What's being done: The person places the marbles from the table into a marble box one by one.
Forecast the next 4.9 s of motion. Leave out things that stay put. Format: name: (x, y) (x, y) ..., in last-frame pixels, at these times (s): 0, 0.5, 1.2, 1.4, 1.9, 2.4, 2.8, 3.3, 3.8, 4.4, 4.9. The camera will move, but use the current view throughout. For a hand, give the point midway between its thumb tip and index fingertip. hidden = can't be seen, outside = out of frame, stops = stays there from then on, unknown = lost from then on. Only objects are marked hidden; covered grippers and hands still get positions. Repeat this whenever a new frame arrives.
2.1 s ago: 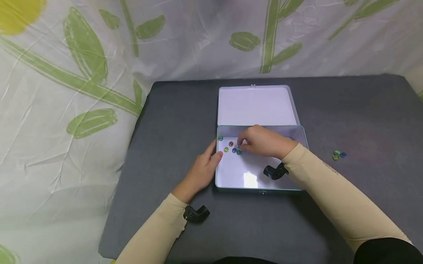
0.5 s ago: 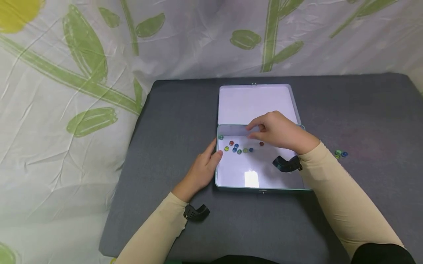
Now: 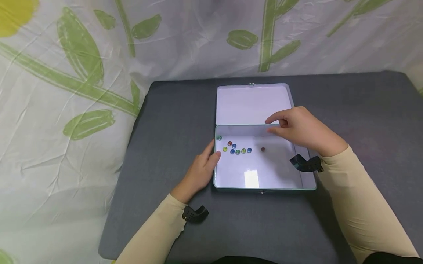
blue glass marble: (342, 153) (342, 153) (342, 152) (342, 152) (342, 151) (342, 152) (340, 146) (320, 134) (288, 128) (251, 129) (243, 143)
right hand: (263, 129) (295, 126) (322, 140) (327, 143) (335, 150) (337, 153) (332, 146) (314, 136) (284, 130) (247, 133) (239, 145)

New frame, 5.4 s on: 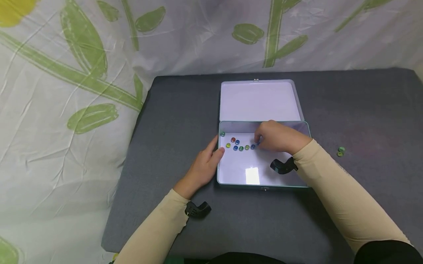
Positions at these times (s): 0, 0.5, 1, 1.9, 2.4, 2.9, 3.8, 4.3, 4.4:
green glass marble: (342, 149) (342, 149) (342, 149) hidden hidden (340, 149) (339, 138) (310, 124) (303, 120)
right hand: (255, 145) (254, 148) (255, 142) (296, 133) (322, 141) (336, 147) (332, 138) (307, 125) (299, 122)

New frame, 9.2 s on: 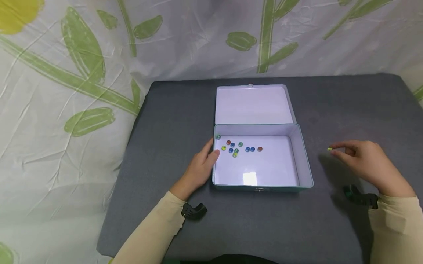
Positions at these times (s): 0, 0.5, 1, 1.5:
yellow glass marble: (330, 150) (301, 127) (265, 127) (243, 138)
right hand: (325, 150) (297, 130) (262, 130) (241, 141)

